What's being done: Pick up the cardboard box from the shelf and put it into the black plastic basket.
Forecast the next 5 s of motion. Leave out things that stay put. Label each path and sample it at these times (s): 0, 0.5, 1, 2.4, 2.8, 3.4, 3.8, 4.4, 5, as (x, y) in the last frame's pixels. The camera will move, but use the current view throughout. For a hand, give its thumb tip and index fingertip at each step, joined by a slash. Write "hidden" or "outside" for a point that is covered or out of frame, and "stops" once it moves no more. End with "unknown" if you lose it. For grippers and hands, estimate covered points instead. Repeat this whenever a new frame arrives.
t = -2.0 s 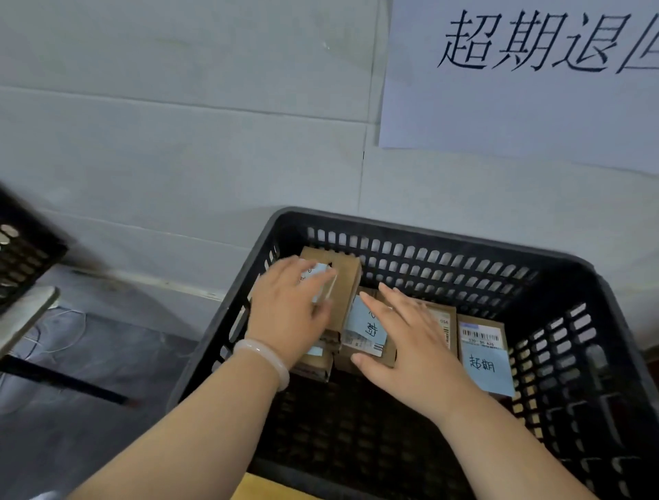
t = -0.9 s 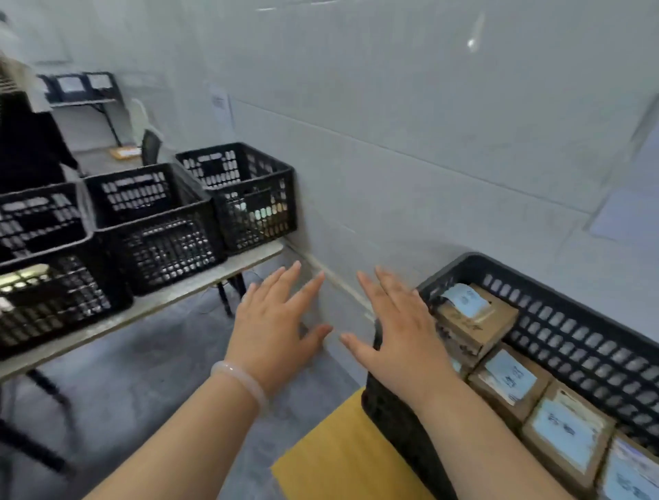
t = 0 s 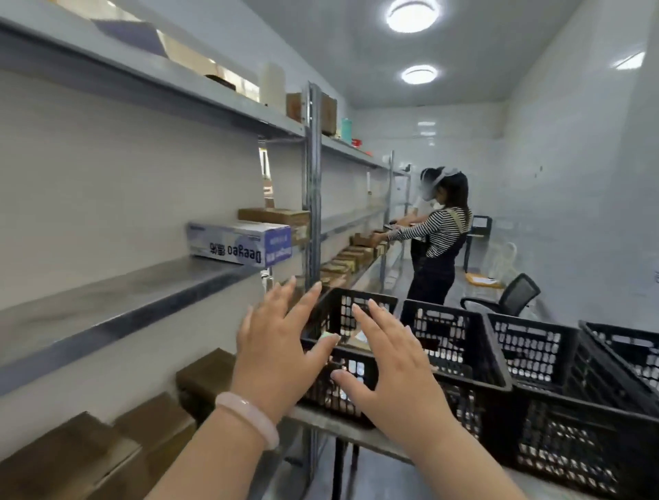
blue and white Deeyeo box: (239, 243) (239, 243) (260, 235) (172, 243) (153, 244) (134, 266) (137, 281) (127, 281) (127, 281)
left hand: (337, 328)/(317, 273) (230, 258)/(209, 223) (268, 243)/(250, 222) (173, 218)/(178, 243) (158, 238)/(121, 228) (127, 259)/(117, 236) (142, 253)/(105, 238) (208, 232)/(188, 204) (290, 226)/(278, 201)
right hand: (337, 370)/(353, 303) (226, 293)/(231, 246) (276, 223)/(281, 212) (201, 219)/(197, 209) (191, 225)/(184, 225) (170, 241)/(175, 231) (168, 240)/(162, 235) (200, 242)/(198, 216) (294, 227)/(296, 205)

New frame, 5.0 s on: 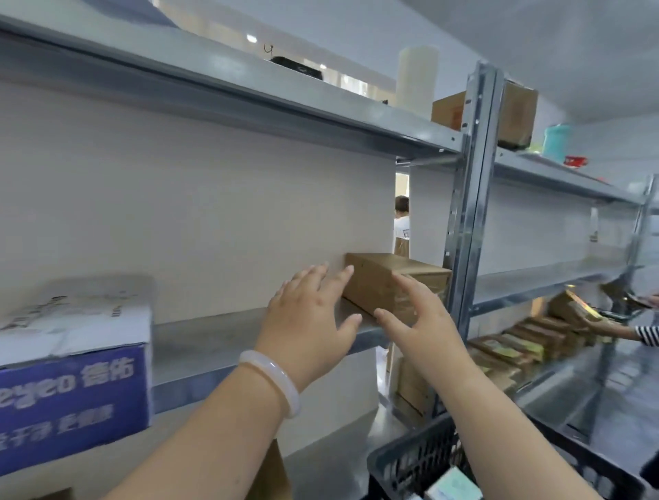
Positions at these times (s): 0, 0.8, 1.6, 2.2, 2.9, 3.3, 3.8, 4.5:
plain cardboard box with green note and 705 sticker: (394, 283) (394, 288) (352, 268) (335, 268) (329, 263) (390, 281) outside hidden
left hand: (360, 308)/(350, 256) (401, 290)/(376, 266) (338, 277)/(341, 247) (341, 266)/(328, 254) (318, 281)/(311, 257) (360, 297)/(356, 268) outside/(547, 436) unknown
right hand: (377, 308)/(393, 265) (440, 267)/(442, 265) (397, 259)/(390, 256) (370, 268)/(377, 240) (359, 279)/(367, 237) (404, 299)/(422, 253) outside unknown

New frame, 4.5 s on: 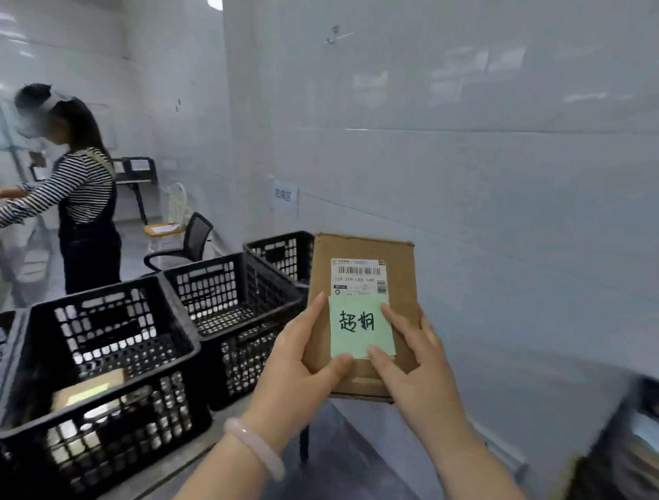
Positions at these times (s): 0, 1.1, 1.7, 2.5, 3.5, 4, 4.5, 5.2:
plain cardboard box with green note and 705 sticker: (362, 314) outside outside outside hidden hidden hidden hidden
left hand: (353, 357)/(325, 292) outside outside outside unknown
right hand: (364, 348)/(375, 306) outside outside outside unknown

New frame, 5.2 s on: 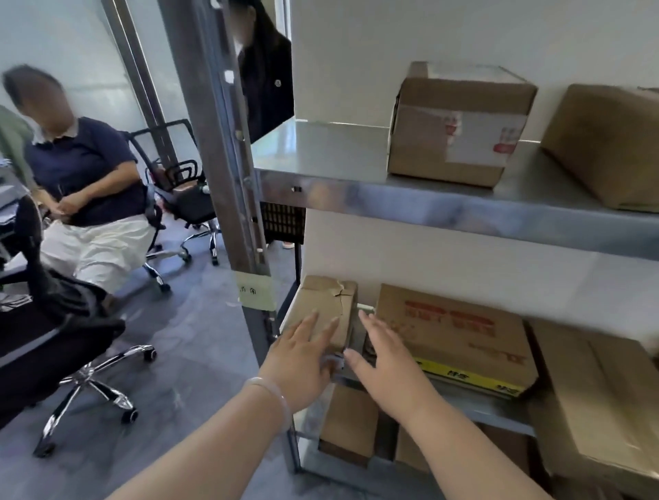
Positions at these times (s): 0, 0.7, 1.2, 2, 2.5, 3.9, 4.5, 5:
small taped cardboard box with white shipping label: (321, 312) (326, 310) (341, 280) (364, 292) (360, 298) (328, 309) stops
flat JD cardboard box with red print and yellow tape: (453, 340) (453, 340) (453, 340) (453, 340) (453, 340) (453, 340) (445, 335) (453, 325)
left hand: (335, 356)/(337, 311) (321, 326)/(330, 303) (342, 297)/(335, 278) (337, 294)/(347, 287) (352, 309)/(346, 284) (341, 343)/(345, 314) (414, 325)/(408, 293) (418, 304)/(402, 287)
right hand: (344, 346)/(360, 304) (334, 339)/(343, 323) (348, 306)/(360, 284) (357, 331)/(382, 286) (375, 338)/(397, 298) (343, 358)/(347, 316) (492, 341)/(526, 325) (515, 336)/(529, 328)

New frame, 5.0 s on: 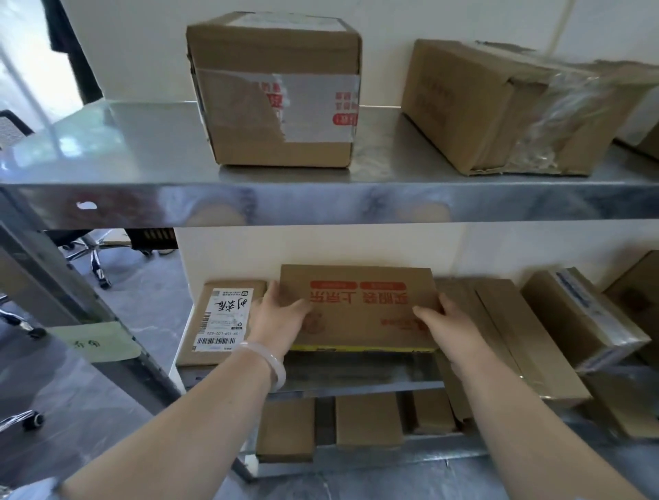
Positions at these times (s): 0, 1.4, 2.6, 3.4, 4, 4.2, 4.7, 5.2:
flat JD cardboard box with red print and yellow tape: (357, 308) (370, 321) outside hidden hidden hidden hidden hidden
left hand: (314, 300)/(298, 283) (293, 292)/(282, 286) outside unknown
right hand: (413, 306)/(425, 293) (459, 292)/(467, 303) unknown

